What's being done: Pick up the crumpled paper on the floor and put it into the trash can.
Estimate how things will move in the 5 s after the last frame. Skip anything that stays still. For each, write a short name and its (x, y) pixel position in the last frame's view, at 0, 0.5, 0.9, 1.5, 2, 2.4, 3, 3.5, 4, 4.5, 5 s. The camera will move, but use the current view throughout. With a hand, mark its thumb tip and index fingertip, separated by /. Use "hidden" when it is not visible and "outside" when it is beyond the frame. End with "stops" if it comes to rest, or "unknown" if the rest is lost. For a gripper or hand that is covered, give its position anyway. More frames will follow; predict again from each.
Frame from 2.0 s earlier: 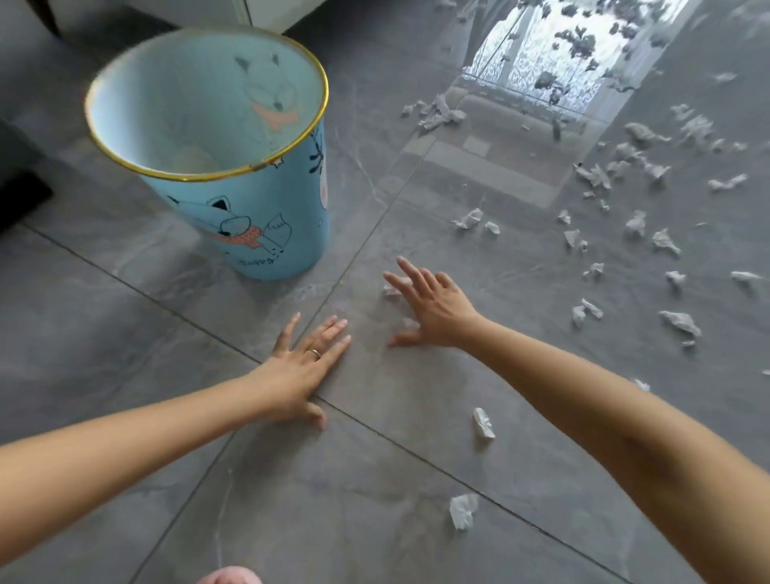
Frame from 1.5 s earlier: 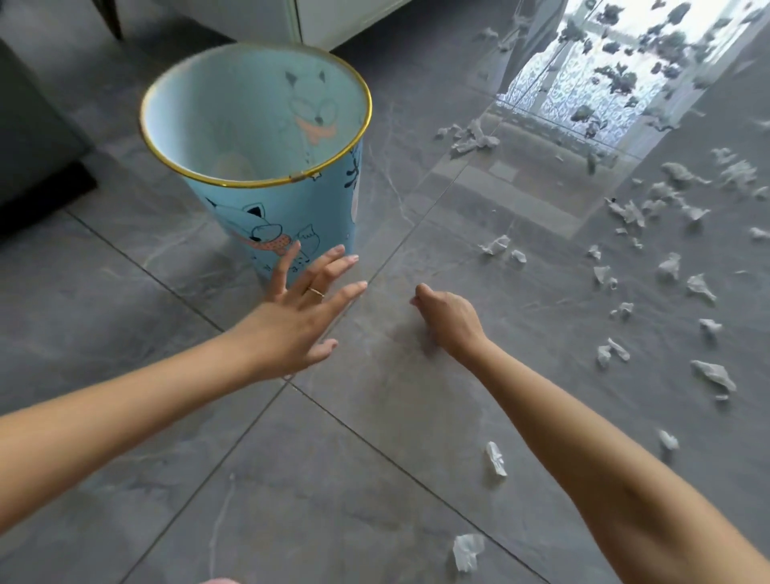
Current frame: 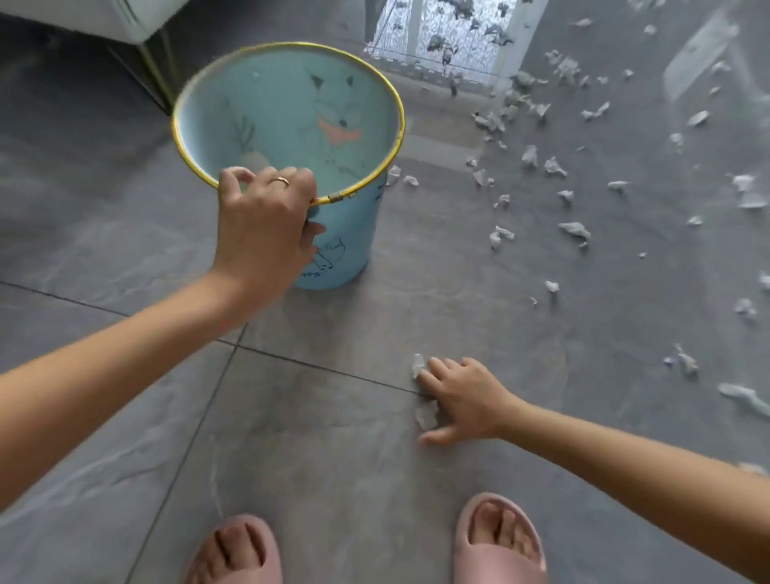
blue trash can with gold rim: (298, 163) (328, 166) (330, 166) (380, 196) (369, 196) (369, 196) (369, 196) (369, 196) (369, 196) (371, 191) (363, 183)
crumpled white paper scrap: (417, 365) (417, 365) (419, 378) (469, 125) hidden hidden hidden hidden hidden hidden hidden
crumpled white paper scrap: (427, 415) (419, 388) hidden hidden hidden hidden hidden hidden hidden hidden hidden
handful of crumpled white paper: (744, 397) (744, 397) (744, 397) (744, 397) (744, 397) (744, 397) (740, 379) (651, 336) (646, 83) (406, 191) hidden
left hand: (310, 225)/(296, 202) (335, 233)/(324, 209) (334, 230)/(324, 208) (393, 259)/(391, 235) (505, 268)/(518, 198) (538, 398)/(574, 347) (515, 404)/(568, 357) (514, 377)/(539, 360) (524, 293)/(529, 274) (456, 281)/(469, 221) (454, 272)/(490, 237)
right hand: (417, 435)/(433, 385) (424, 389)/(440, 384) (416, 380)/(418, 369) (459, 120)/(465, 131) (626, 216)/(618, 196) (717, 450)/outside (704, 365)/(762, 382) (654, 337)/(669, 343) (615, 93)/(625, 131) (472, 79)/(438, 94) (647, 376)/(698, 375)

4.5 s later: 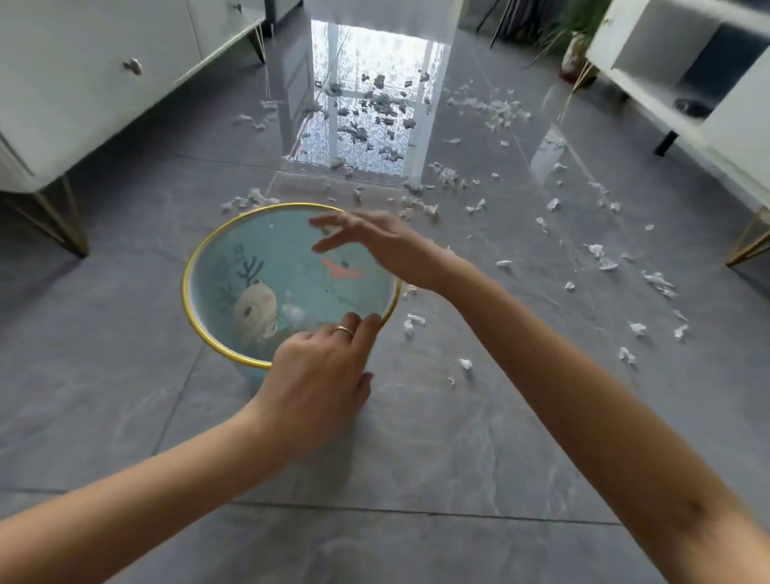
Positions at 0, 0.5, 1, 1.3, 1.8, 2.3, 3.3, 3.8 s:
blue trash can with gold rim: (289, 295) (280, 288) (272, 296) (263, 290) (271, 293) (277, 291) (286, 293) (296, 288)
crumpled white paper wad: (476, 307) (476, 307) (476, 307) (476, 307) (465, 306) (390, 318) (323, 292) hidden
left hand: (352, 392)/(356, 334) (353, 381)/(377, 346) (343, 373)/(350, 347) (334, 340)/(335, 325) (334, 337)/(332, 329) (340, 330)/(336, 322) (339, 335)/(336, 322) (319, 353)/(329, 330)
right hand: (334, 221)/(311, 231) (563, 438)/(602, 428) (433, 367)/(477, 343) (403, 331)/(431, 301) (458, 305)/(472, 295) (382, 322)/(395, 308) (326, 187)/(302, 238) (422, 357)/(449, 351)

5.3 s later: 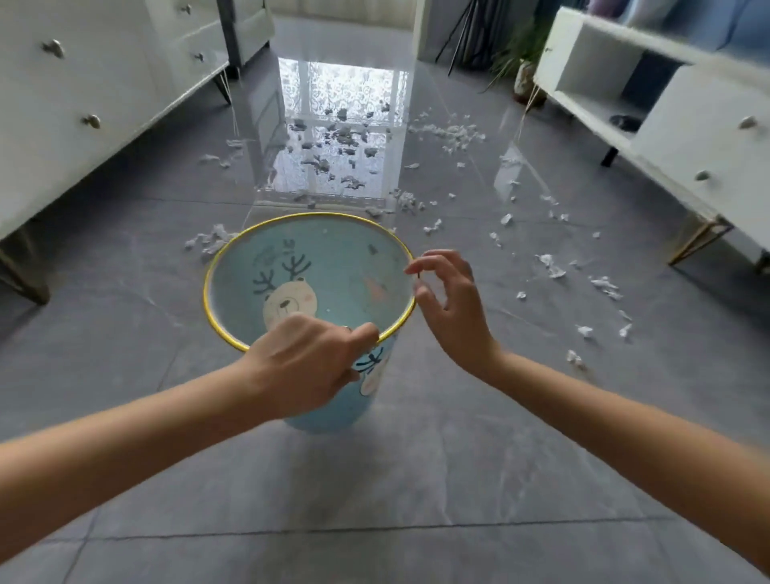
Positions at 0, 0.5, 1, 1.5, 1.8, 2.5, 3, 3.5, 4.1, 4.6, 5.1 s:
blue trash can with gold rim: (313, 313) (657, 337) (657, 334) (598, 320) (541, 306) (501, 292) (504, 293) (503, 292) (513, 288) (509, 284) (516, 283)
twisted white paper strip: hidden outside hidden hidden hidden hidden (567, 343) (564, 340) (555, 221) hidden hidden
left hand: (343, 387)/(352, 345) (660, 405)/(689, 372) (659, 403)/(685, 378) (601, 381)/(626, 354) (543, 365)/(567, 336) (519, 353)/(531, 332) (520, 353)/(531, 330) (518, 355)/(531, 330) (537, 350)/(564, 330) (528, 346)/(532, 336) (626, 326)/(578, 308)
right hand: (419, 283)/(408, 271) (722, 439)/(757, 422) (747, 432)/outside (644, 363)/(673, 356) (604, 341)/(603, 325) (579, 311)/(575, 313) (572, 351)/(606, 352) (564, 339)/(569, 344) (545, 220)/(560, 242) (531, 228)/(540, 248) (632, 380)/(652, 402)

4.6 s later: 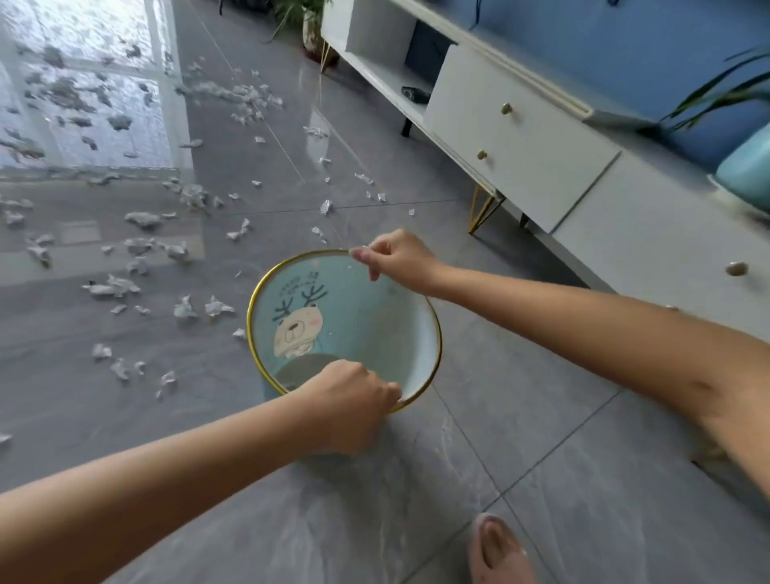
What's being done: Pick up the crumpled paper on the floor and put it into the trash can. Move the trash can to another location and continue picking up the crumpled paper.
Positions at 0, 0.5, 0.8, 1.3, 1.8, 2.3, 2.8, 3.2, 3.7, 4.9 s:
blue trash can with gold rim: (344, 337) (351, 336) (357, 341) (354, 312) (355, 315) (351, 317) (356, 311) (335, 324) (187, 314) outside
bunch of crumpled white paper: (430, 266) (430, 266) (430, 266) (430, 266) (397, 252) (386, 258) (393, 185) (338, 301) hidden hidden
left hand: (381, 414)/(383, 395) (466, 352)/(420, 340) (450, 350)/(422, 343) (421, 352)/(407, 335) (440, 338)/(410, 327) (437, 337)/(399, 333) (391, 284)/(361, 292) (279, 275)/(269, 248) (19, 322)/(47, 298) unknown
right hand: (354, 255)/(369, 278) (468, 366)/(483, 376) (467, 373)/(479, 382) (448, 306)/(464, 290) (387, 248)/(409, 247) (402, 263)/(398, 262) (398, 195)/(403, 204) (357, 240)/(326, 238) (247, 195)/(241, 202) outside

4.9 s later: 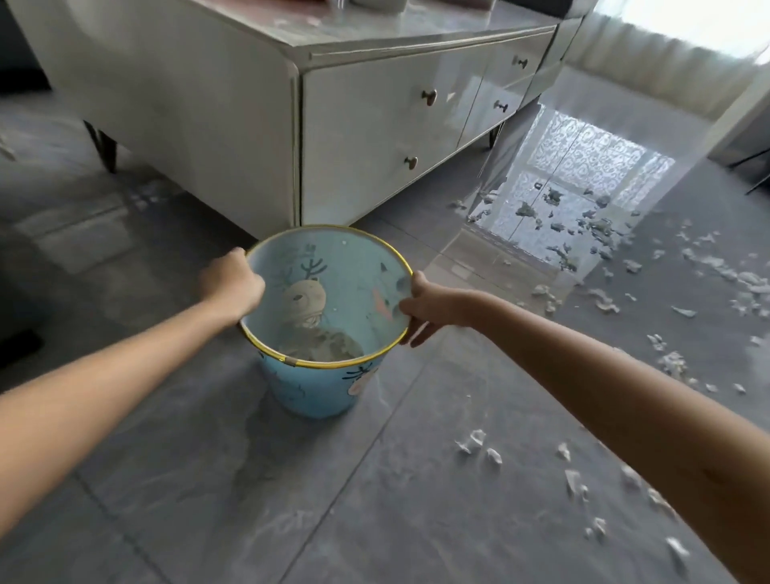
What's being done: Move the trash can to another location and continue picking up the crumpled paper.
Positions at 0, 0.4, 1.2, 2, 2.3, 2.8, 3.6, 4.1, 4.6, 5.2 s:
blue trash can with gold rim: (322, 319) (333, 322) (335, 317) (355, 309) (381, 306) (435, 305) (434, 302) (420, 302) (434, 311) (407, 317)
cluster of crumpled white paper: hidden (454, 309) (454, 309) (434, 318) (441, 298) (460, 238) hidden hidden hidden hidden
left hand: (242, 275)/(239, 269) (255, 270)/(262, 235) (443, 298)/(404, 276) (454, 316)/(428, 286) (459, 321)/(450, 303) (468, 332)/(482, 324) (455, 329)/(448, 316) (444, 326)/(439, 313) (456, 339)/(448, 325) (417, 355)/(419, 343)
right hand: (400, 306)/(405, 285) (404, 298)/(407, 288) (443, 326)/(470, 291) (433, 321)/(440, 328) (471, 283)/(475, 298) (444, 225)/(453, 250) (477, 358)/(467, 344) (448, 363)/(439, 363) (495, 363)/(488, 360) (443, 381)/(434, 355)

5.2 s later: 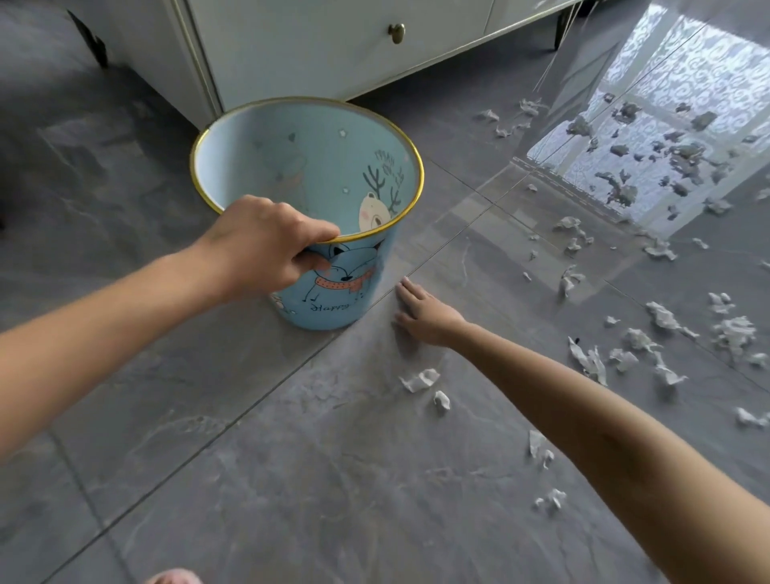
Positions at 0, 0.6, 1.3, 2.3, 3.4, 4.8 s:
blue trash can with gold rim: (310, 211) (349, 217) (415, 223) (500, 249) (505, 249) (617, 343)
clump of crumpled white paper: (420, 380) (420, 380) (536, 432) (515, 386) (520, 251) hidden
left hand: (314, 258)/(314, 242) (368, 264)/(367, 246) (421, 283)/(418, 268) (488, 313)/(480, 305) (498, 320)/(487, 316) (612, 431)/(575, 420)
right hand: (396, 311)/(397, 281) (431, 438)/(413, 389) (532, 437)/(543, 397) (505, 397)/(521, 383) (532, 181)/(526, 235) outside

